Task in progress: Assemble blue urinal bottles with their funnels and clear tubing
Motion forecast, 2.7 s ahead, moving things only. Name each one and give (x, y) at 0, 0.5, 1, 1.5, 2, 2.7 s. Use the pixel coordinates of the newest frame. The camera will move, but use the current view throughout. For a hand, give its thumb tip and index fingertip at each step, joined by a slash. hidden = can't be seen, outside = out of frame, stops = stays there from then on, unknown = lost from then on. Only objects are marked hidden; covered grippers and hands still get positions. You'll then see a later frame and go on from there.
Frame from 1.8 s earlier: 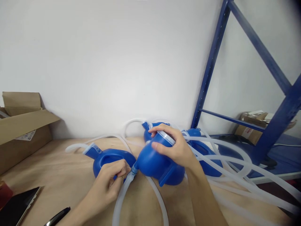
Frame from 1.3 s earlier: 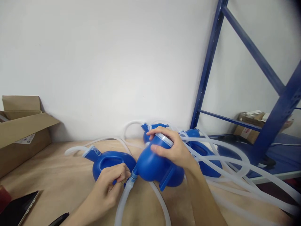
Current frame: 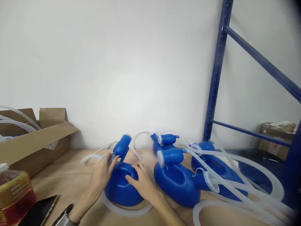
blue urinal bottle: (123, 185) (125, 185) (98, 172) (64, 168) (59, 168) (59, 168)
blue funnel with handle: (121, 148) (127, 157) (99, 152) (65, 148) (58, 149) (58, 149)
clear corrugated tube: (123, 213) (130, 216) (118, 194) (66, 194) stops
blue urinal bottle: (177, 184) (177, 184) (177, 184) (177, 184) (171, 180) (158, 179)
blue funnel with handle: (171, 156) (171, 156) (171, 156) (171, 156) (171, 155) (126, 188)
left hand: (120, 157)/(116, 160) (106, 199)/(111, 182) (108, 179)/(108, 165) (93, 162)/(94, 158) (169, 149)/(165, 147) (120, 169)/(116, 182)
right hand: (127, 176)/(128, 168) (127, 172)/(129, 167) (140, 215)/(135, 196) unknown

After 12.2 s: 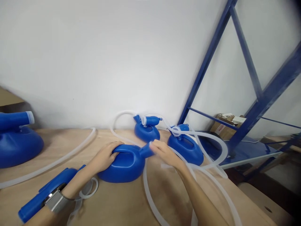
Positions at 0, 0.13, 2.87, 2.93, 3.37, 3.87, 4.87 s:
blue funnel with handle: (48, 190) (48, 190) hidden hidden hidden hidden (113, 215)
clear corrugated tube: (194, 188) (193, 196) (197, 190) stops
white plastic ring: hidden hidden (127, 204) (127, 204) (131, 193) (135, 183) (135, 198)
right hand: (149, 143)/(156, 152) (150, 142)/(157, 151) outside/(116, 203) outside/(116, 205) (125, 193)/(123, 184) (136, 187)/(125, 171) (124, 212)/(120, 184)

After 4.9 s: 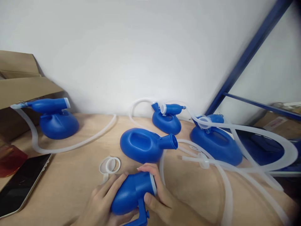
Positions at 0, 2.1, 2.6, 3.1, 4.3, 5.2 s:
blue funnel with handle: (133, 193) hidden (108, 148) (111, 145) (100, 142) (112, 160)
white plastic ring: (153, 185) hidden (117, 136) hidden (105, 133) hidden
white plastic ring: (113, 165) (173, 137) (170, 139) (177, 139) (174, 136) (174, 136)
right hand: (142, 195)/(138, 168) (168, 139)/(166, 131) (161, 137)/(162, 126) (168, 139)/(169, 123) (148, 163)/(143, 165) (126, 192)/(120, 179)

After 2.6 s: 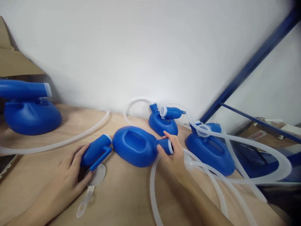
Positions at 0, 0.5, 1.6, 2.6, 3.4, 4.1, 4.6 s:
blue urinal bottle: (135, 146) (138, 154) stops
blue funnel with handle: (95, 153) (101, 151) (86, 144) (99, 171) (100, 173) (126, 204) (133, 195)
white plastic ring: (108, 138) hidden (94, 134) hidden hidden hidden hidden
white plastic ring: (170, 147) (177, 148) (175, 145) stops
translucent lid with strap: (96, 176) (96, 176) (96, 176) (96, 176) (107, 186) (149, 185) (157, 179)
left hand: (92, 166)/(90, 143) (110, 159)/(113, 135) (91, 148)/(87, 131) (98, 172)/(107, 164) (95, 180)/(108, 167) (114, 214)/(127, 194) (125, 207)/(135, 177)
right hand: (159, 144)/(162, 132) (167, 147)/(171, 130) (146, 177)/(140, 180) (114, 212)/(108, 193) (116, 207)/(115, 173) (150, 191)/(137, 161) (155, 191)/(142, 155)

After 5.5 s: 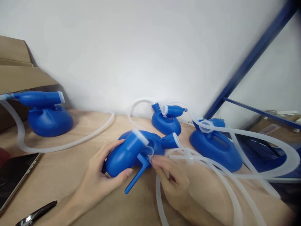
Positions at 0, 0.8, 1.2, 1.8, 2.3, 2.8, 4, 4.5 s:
blue urinal bottle: (151, 144) (151, 144) (151, 144) (151, 144) (151, 144) (151, 144) (146, 149) (147, 147)
blue funnel with handle: (126, 155) (127, 155) (127, 156) (127, 155) (111, 159) (94, 164) (89, 161) (89, 161)
clear corrugated tube: (230, 191) (230, 191) (230, 191) (230, 191) (249, 207) (244, 220) (227, 177) (222, 173)
translucent lid with strap: (141, 137) (142, 138) (143, 139) (143, 141) (128, 148) (116, 154) hidden hidden
left hand: (128, 164)/(124, 142) (130, 165)/(125, 143) (130, 168)/(125, 145) (127, 164)/(129, 147) unknown
right hand: (155, 164)/(149, 162) (148, 164)/(150, 161) (148, 164)/(150, 158) (140, 176)/(139, 158) (183, 157)/(181, 159) (188, 163)/(187, 156) (159, 145)/(170, 122) (162, 143)/(163, 130)

